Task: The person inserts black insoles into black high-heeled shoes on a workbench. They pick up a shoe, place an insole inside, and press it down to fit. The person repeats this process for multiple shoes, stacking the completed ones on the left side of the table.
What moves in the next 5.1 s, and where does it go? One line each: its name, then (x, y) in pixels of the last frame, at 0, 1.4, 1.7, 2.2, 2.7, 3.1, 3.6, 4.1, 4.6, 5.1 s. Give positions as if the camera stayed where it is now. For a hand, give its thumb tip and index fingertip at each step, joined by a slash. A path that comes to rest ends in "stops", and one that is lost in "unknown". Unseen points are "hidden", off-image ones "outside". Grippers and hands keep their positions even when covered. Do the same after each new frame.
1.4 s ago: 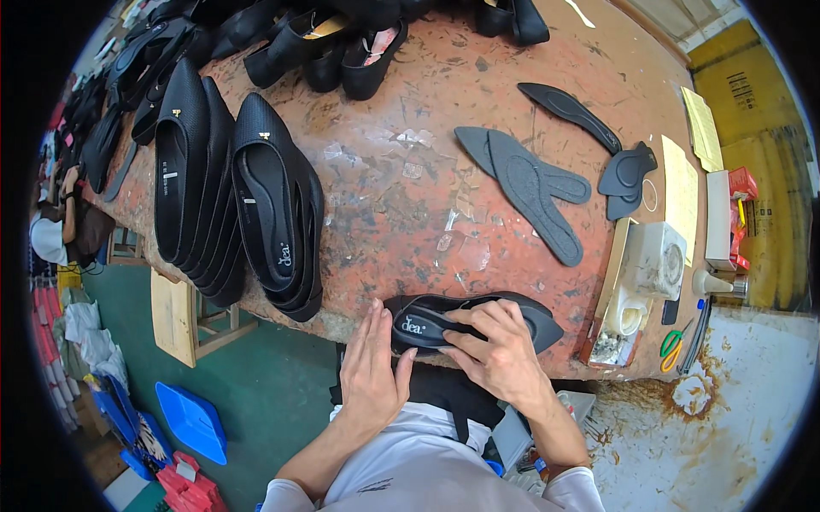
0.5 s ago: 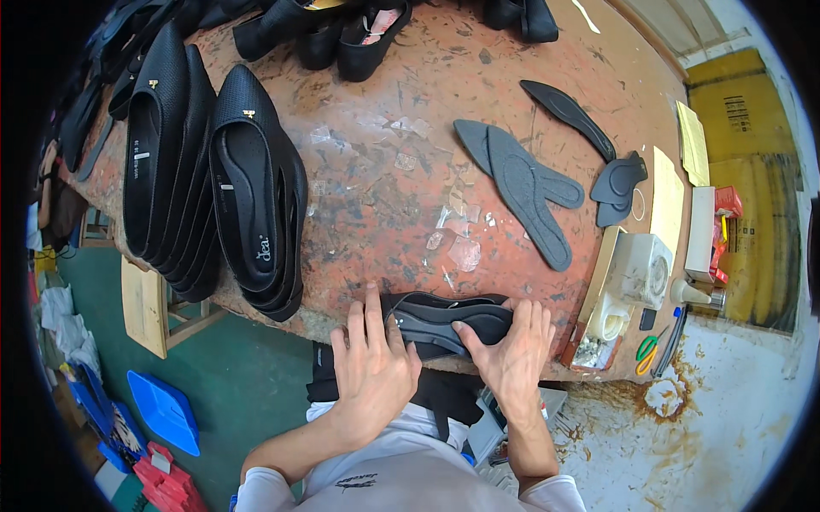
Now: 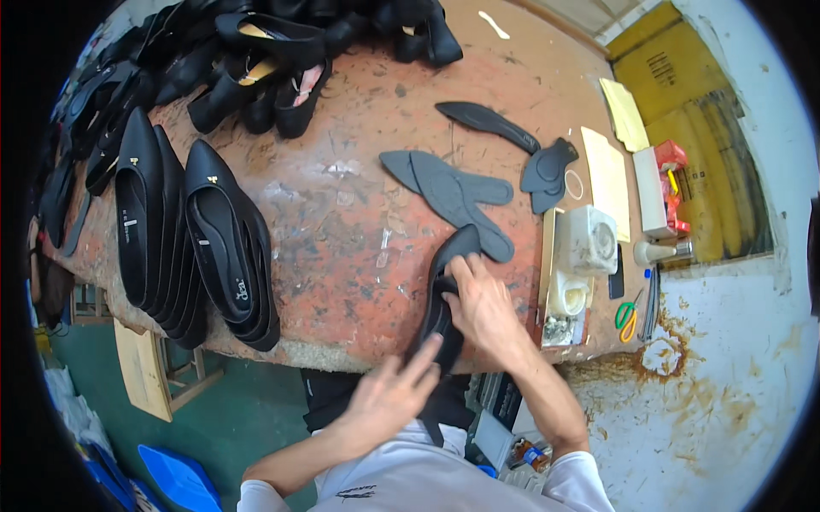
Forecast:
black pointed shoe with gold ornament: (442, 301) (272, 146) (208, 203) (210, 211) stops
black pointed shoe with pink lining: (302, 97) (302, 97) (302, 97) (302, 97) (302, 97) (316, 82) (416, 253) (428, 332) stops
black insole with white logo: (441, 307) (279, 198) (213, 227) (218, 238) stops
black insole with grey underside: (459, 207) (459, 207) (446, 200) (525, 216) (527, 235) (563, 301) (561, 365) (436, 338) (414, 334) (417, 339)
black insole with grey underside: (477, 187) (477, 187) (477, 187) (510, 167) (469, 181) (448, 168) stops
left hand: (419, 391)/(422, 367) (341, 311)/(318, 308) (274, 291)/(239, 272) (383, 137)/(337, 83) (480, 199)/(448, 141) (351, 115)/(309, 82) (378, 327)/(366, 321) (374, 370)/(346, 336) (380, 375)/(357, 343) (383, 373)/(360, 345)
right hand: (445, 311)/(456, 289) (453, 292)/(457, 256) (461, 235)/(475, 210) (530, 234)/(526, 214) (537, 269)/(533, 254) (561, 321)/(578, 294) (572, 362)/(567, 337) (435, 362)/(429, 347) (401, 360)/(397, 347) (432, 342)/(461, 310)

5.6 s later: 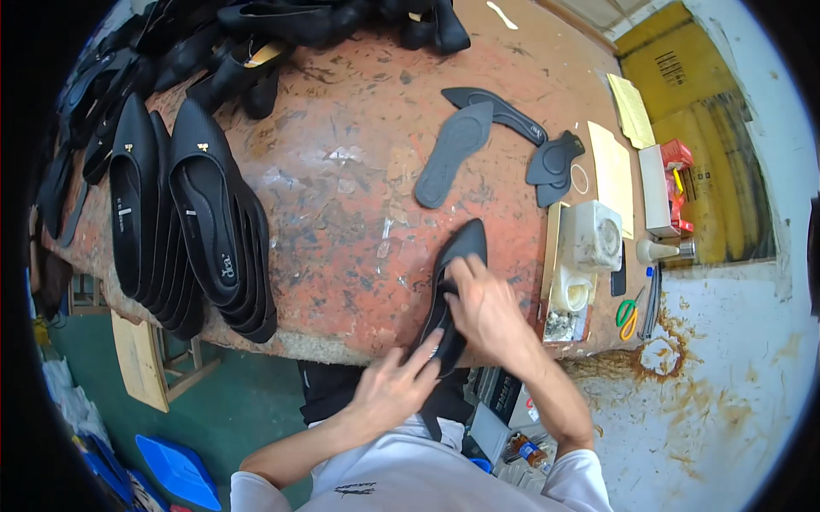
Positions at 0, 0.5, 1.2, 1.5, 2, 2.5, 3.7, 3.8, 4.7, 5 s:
black pointed shoe with pink lining: (448, 294) (457, 284) (462, 280) (241, 118) (197, 214) (130, 182) (127, 189) stops
black pointed shoe with tan lining: hidden hidden hidden hidden hidden hidden (249, 39) (268, 39) (413, 197) (418, 315)
stack of nested black shoes: (151, 220) (151, 220) (151, 220) (151, 220) (151, 220) (107, 198) (95, 214) stops
stack of nested black shoes: (228, 233) (228, 233) (228, 233) (228, 233) (232, 247) (148, 218) stops
black insole with grey underside: (445, 305) (457, 292) (336, 214) (248, 155) (201, 228) hidden hidden hidden hidden hidden
black insole with grey underside: (454, 154) (454, 154) (454, 154) (454, 154) (454, 154) (454, 154) (393, 232) (390, 226) (528, 346) (520, 338)
left hand: (421, 384)/(426, 362) (449, 360)/(445, 312) (461, 364)/(447, 332) (300, 266)/(265, 272) (187, 261)/(146, 233) (123, 258)/(115, 268) (254, 99)/(243, 43) (267, 85)/(264, 42) (427, 310)/(409, 295) (362, 360)/(369, 326)
right hand: (447, 315)/(457, 286) (400, 346)/(456, 292) (423, 277)/(462, 263) (432, 303)/(426, 273) (265, 249)/(285, 214) (164, 289)/(185, 237) (436, 291)/(430, 271) (432, 287)/(427, 265) (552, 305)/(555, 296) (504, 361)/(528, 342)

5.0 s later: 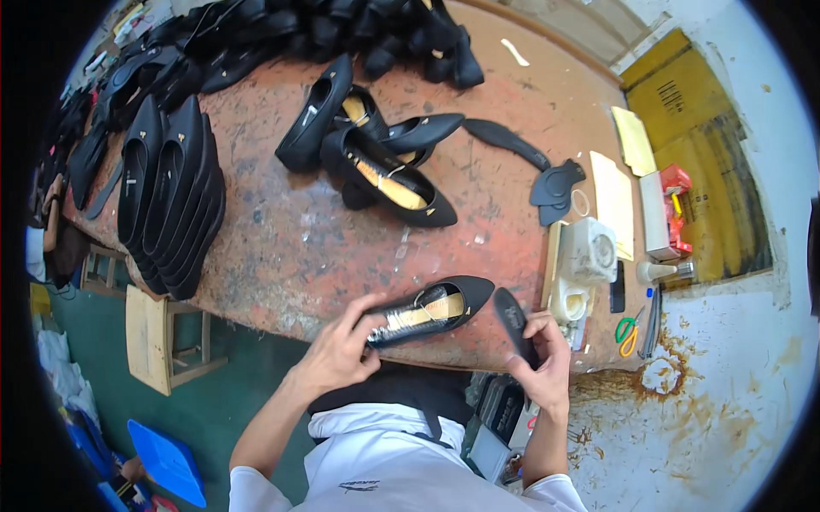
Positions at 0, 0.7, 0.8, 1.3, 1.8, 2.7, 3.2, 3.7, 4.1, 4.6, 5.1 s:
black pointed shoe with tan lining: (425, 311) (415, 303) (415, 303) (417, 308) (438, 286) (455, 266) (455, 274) (125, 133) (163, 132) (162, 159) (162, 159)
black pointed shoe with tan lining: (388, 177) (388, 177) (388, 177) (388, 177) (388, 177) (388, 177) (388, 177) (388, 177) (388, 177) (392, 183) (416, 321)
black insole with grey underside: (516, 328) (411, 314) (409, 312) (413, 317) (436, 296) hidden hidden hidden hidden hidden hidden
black insole with white logo: (507, 141) (507, 141) (507, 141) (507, 141) (507, 141) (507, 141) (507, 141) (507, 141) (534, 133) (503, 307) (465, 332)
left hand: (371, 352)/(381, 317) (379, 354)/(350, 319) (381, 356)/(356, 324) (388, 355)/(368, 335) (419, 373)/(416, 358) (456, 358)/(445, 335) (463, 357)/(447, 327) (166, 228)/(151, 221) (173, 216)/(163, 207) (345, 189)/(354, 172) (382, 355)/(349, 312)
right hand: (502, 354)/(524, 336) (404, 344)/(398, 331) (403, 342)/(399, 330) (432, 327)/(456, 289) (441, 297)/(451, 277) (406, 294)/(458, 257) (411, 271)/(459, 256) (493, 168)/(492, 166) (531, 132)/(529, 131) (520, 309)/(518, 300) (462, 362)/(469, 342)

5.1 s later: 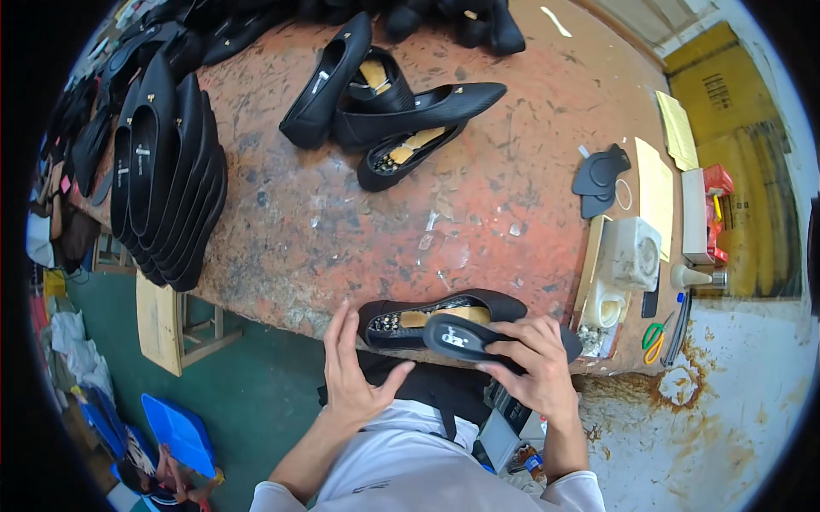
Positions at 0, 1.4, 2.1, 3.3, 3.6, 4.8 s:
black pointed shoe with tan lining: (438, 320) (454, 325) (488, 266) (458, 285) (134, 107) (150, 144)
black insole with white logo: (493, 342) (442, 323) hidden (450, 294) hidden hidden
black insole with white logo: (600, 172) (600, 172) (600, 172) (600, 172) (605, 160) (554, 327)
black insole with white logo: (594, 205) (594, 205) (594, 205) (594, 205) (594, 164) (554, 215)
left hand: (399, 356)/(363, 312) (411, 353)/(392, 324) (485, 366)/(482, 318) (453, 365)/(451, 333) (194, 221)/(160, 220) (475, 171)/(482, 147)
right hand: (485, 370)/(496, 349) (463, 326)/(493, 299) (431, 320)/(491, 269) (522, 245)/(521, 240) (575, 164)/(610, 162) (551, 354)/(559, 324)

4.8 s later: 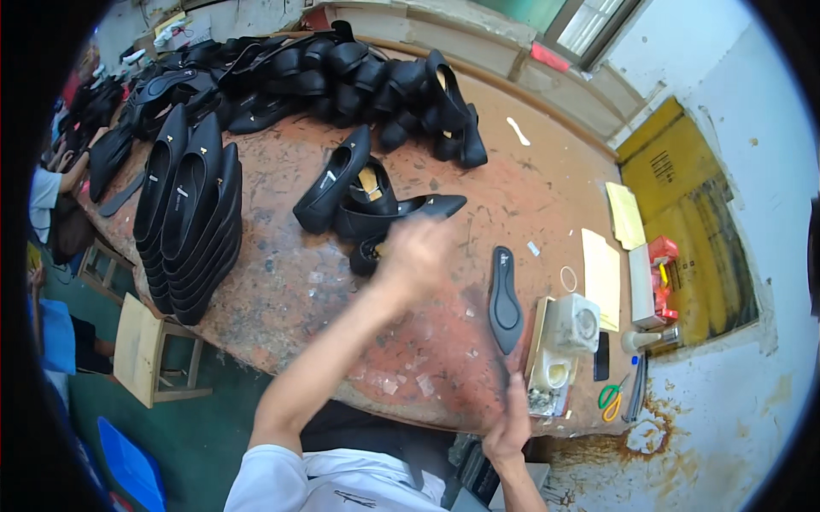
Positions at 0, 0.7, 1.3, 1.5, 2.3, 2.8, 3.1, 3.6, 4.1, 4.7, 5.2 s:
black pointed shoe with tan lining: (332, 179) (428, 300) (416, 384) (412, 385) (413, 386) (447, 354) (446, 352) (451, 349) (449, 348) (204, 162) (169, 186)
black insole with white logo: (502, 384) (497, 390) (406, 384) (405, 383) (407, 389) (443, 383) (443, 356) hidden hidden hidden hidden
black insole with white logo: (505, 300) (505, 300) (505, 300) (505, 300) (505, 300) (505, 300) (505, 300) (505, 300) (505, 300) (500, 278) (457, 341)
left hand: (434, 264)/(440, 245) (399, 361)/(377, 343) (368, 411)/(347, 371) (370, 415)/(352, 379) (376, 418)/(358, 389) (435, 441)/(436, 424) (443, 441)/(442, 417) (450, 435)/(445, 407) (455, 435)/(445, 408) (220, 250)/(198, 246) (178, 249)/(167, 257)
right hand: (502, 407)/(506, 381) (475, 408)/(504, 397) (390, 408)/(390, 394) (386, 406)/(385, 393) (415, 398)/(446, 376) (430, 408)/(443, 383) (397, 408)/(444, 365) (402, 372)/(449, 340) (413, 351)/(450, 336) (490, 296)/(519, 282) (451, 368)/(471, 347)

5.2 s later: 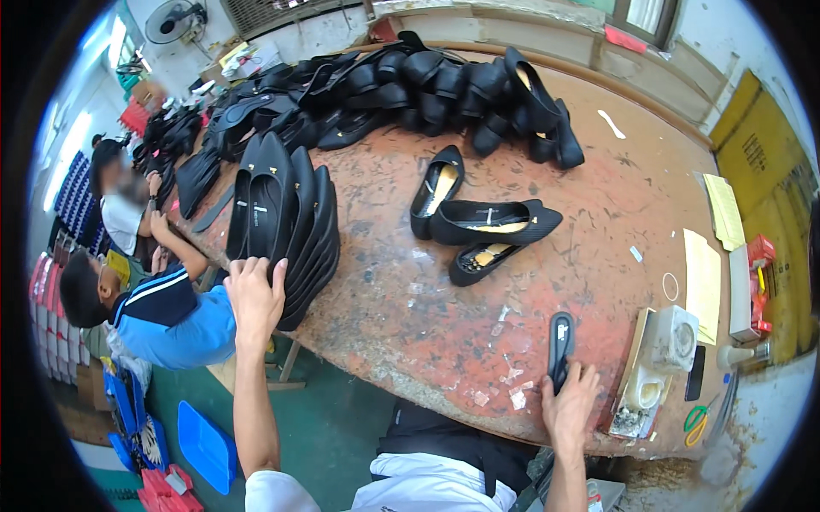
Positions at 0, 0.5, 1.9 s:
black pointed shoe with tan lining: (493, 221) (505, 236) (506, 403)
black insole with white logo: (560, 355) (525, 390) (489, 404)
left hand: (280, 262)/(269, 269) (468, 268)/(469, 255) (464, 418)/(452, 394)
right hand: (550, 382)/(572, 361) (526, 421)/(541, 391) (492, 420)/(509, 398)

